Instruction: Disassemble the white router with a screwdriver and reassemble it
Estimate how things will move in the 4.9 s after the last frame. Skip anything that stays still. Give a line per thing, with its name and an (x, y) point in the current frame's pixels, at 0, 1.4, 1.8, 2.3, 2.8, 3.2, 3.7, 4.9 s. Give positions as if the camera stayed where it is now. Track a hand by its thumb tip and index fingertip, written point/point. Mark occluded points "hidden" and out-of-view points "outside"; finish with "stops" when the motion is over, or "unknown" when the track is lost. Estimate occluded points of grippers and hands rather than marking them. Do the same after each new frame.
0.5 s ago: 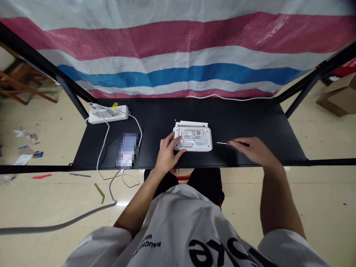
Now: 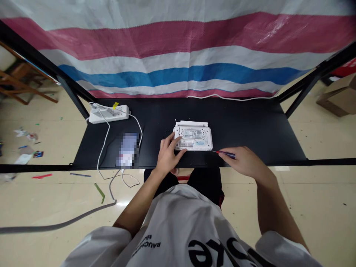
red and blue screwdriver: (224, 153) (214, 154) (219, 155) (209, 152) (207, 155) (208, 158) (201, 156) (197, 161)
left hand: (184, 150)/(182, 138) (185, 150)/(179, 136) (187, 151)/(177, 130) (188, 151)/(179, 128) (189, 151)/(179, 128) (187, 151)/(179, 128) (190, 153)/(182, 130) (190, 154)/(180, 129)
right hand: (220, 153)/(218, 155) (216, 154)/(210, 157) (216, 156)/(216, 153) (206, 151)/(206, 152) (205, 157)/(206, 156) (207, 159)/(206, 158) (200, 157)/(198, 155) (198, 164)/(198, 161)

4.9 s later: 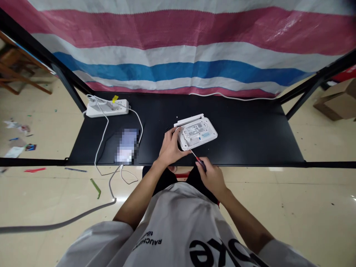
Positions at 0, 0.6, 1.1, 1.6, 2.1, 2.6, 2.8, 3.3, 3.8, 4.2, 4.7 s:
red and blue screwdriver: (199, 159) (220, 160) (219, 158) (214, 155) (213, 159) (217, 157) (212, 155) (207, 156) (207, 160) (209, 158) (227, 151)
left hand: (191, 153)/(183, 127) (187, 151)/(186, 141) (198, 154)/(198, 145) (198, 154)/(197, 129) (199, 153)/(194, 127) (201, 151)/(192, 127) stops
right hand: (199, 163)/(199, 160) (218, 162)/(217, 158) (217, 159)/(216, 157) (216, 157)/(215, 159) (212, 161)/(211, 159) (215, 159)/(213, 154) (210, 155)/(207, 151) (205, 158)/(203, 155) (207, 162)/(204, 158) (207, 160)/(205, 154) (225, 154)/(225, 147)

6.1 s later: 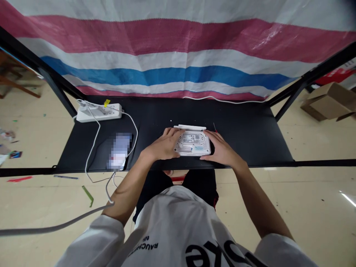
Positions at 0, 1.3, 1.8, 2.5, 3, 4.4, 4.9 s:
white router body with antennas: (192, 142) (192, 144) (193, 145) (192, 151) (190, 147) stops
white router cover with label: (192, 143) (192, 145) (193, 144) (195, 139) (199, 125) (187, 133) (186, 134)
left hand: (178, 156)/(187, 132) (178, 158)/(185, 133) (177, 158)/(185, 134) (181, 148)/(189, 136) (187, 126)/(191, 118) (190, 125)/(191, 122) (190, 125)/(192, 122)
right hand: (203, 157)/(203, 132) (203, 158)/(198, 137) (205, 157)/(200, 138) (206, 148)/(201, 134) (210, 128)/(210, 120) (194, 125)/(192, 124) (197, 125)/(195, 124)

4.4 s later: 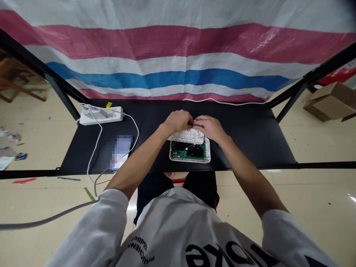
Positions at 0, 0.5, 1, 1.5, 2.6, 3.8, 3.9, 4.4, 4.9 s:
white router cover with label: (187, 135) (186, 135) (187, 124) (186, 111) (184, 116) stops
left hand: (190, 126)/(192, 124) (190, 127)/(192, 124) (190, 118)/(192, 116) (188, 108)/(189, 105) (177, 154)/(179, 150) (175, 151)/(178, 145) (174, 151)/(177, 145) (176, 149)/(177, 145) (175, 148)/(176, 148)
right hand: (194, 126)/(192, 125) (197, 127)/(195, 126) (203, 129)/(203, 129) (211, 136)/(211, 129) (199, 161)/(197, 148) (199, 158)/(200, 153) (200, 158)/(201, 153) (203, 157)/(205, 151) (205, 155)/(203, 155)

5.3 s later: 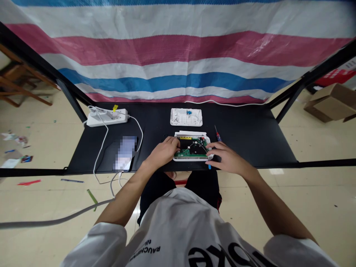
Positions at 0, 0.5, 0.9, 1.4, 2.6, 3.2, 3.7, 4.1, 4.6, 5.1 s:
green circuit board: (191, 148) (191, 147) (192, 148) (191, 149) (191, 149) (191, 149) (189, 148) (186, 150) (177, 154) (175, 154)
left hand: (178, 148)/(178, 148) (178, 148)/(179, 148) (178, 148)/(179, 148) (178, 150)/(179, 152) (180, 151)/(178, 152) (180, 152)/(176, 151) (177, 145)/(173, 142) (175, 147)/(172, 143) (172, 146)/(166, 137) (166, 147)/(168, 139)
right hand: (207, 162)/(206, 160) (212, 161)/(203, 154) (211, 154)/(208, 150) (202, 160)/(204, 153) (204, 160)/(205, 153) (203, 159)/(204, 151) (202, 158)/(204, 148) (188, 158)/(185, 140) (176, 162)/(165, 142) (175, 164)/(164, 144)

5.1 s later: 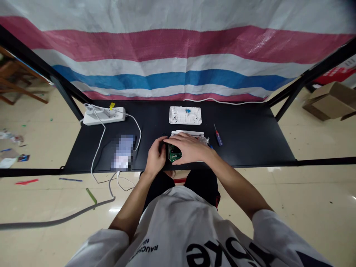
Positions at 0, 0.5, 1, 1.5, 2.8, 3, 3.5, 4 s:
green circuit board: (174, 153) (196, 140) (225, 146) (221, 149) (223, 147) (223, 147) (224, 146) (214, 142)
left hand: (165, 146)/(167, 138) (183, 163)/(179, 136) (182, 162)/(178, 134) (179, 163)/(174, 136) (177, 163)/(170, 136) (177, 163)/(170, 135) (177, 163)/(170, 135) (181, 163)/(173, 135)
right hand: (174, 163)/(163, 143) (192, 156)/(189, 125) (239, 159)/(243, 127) (235, 160)/(232, 139) (239, 158)/(241, 137) (239, 159)/(239, 137) (241, 157)/(241, 136) (220, 153)/(224, 124)

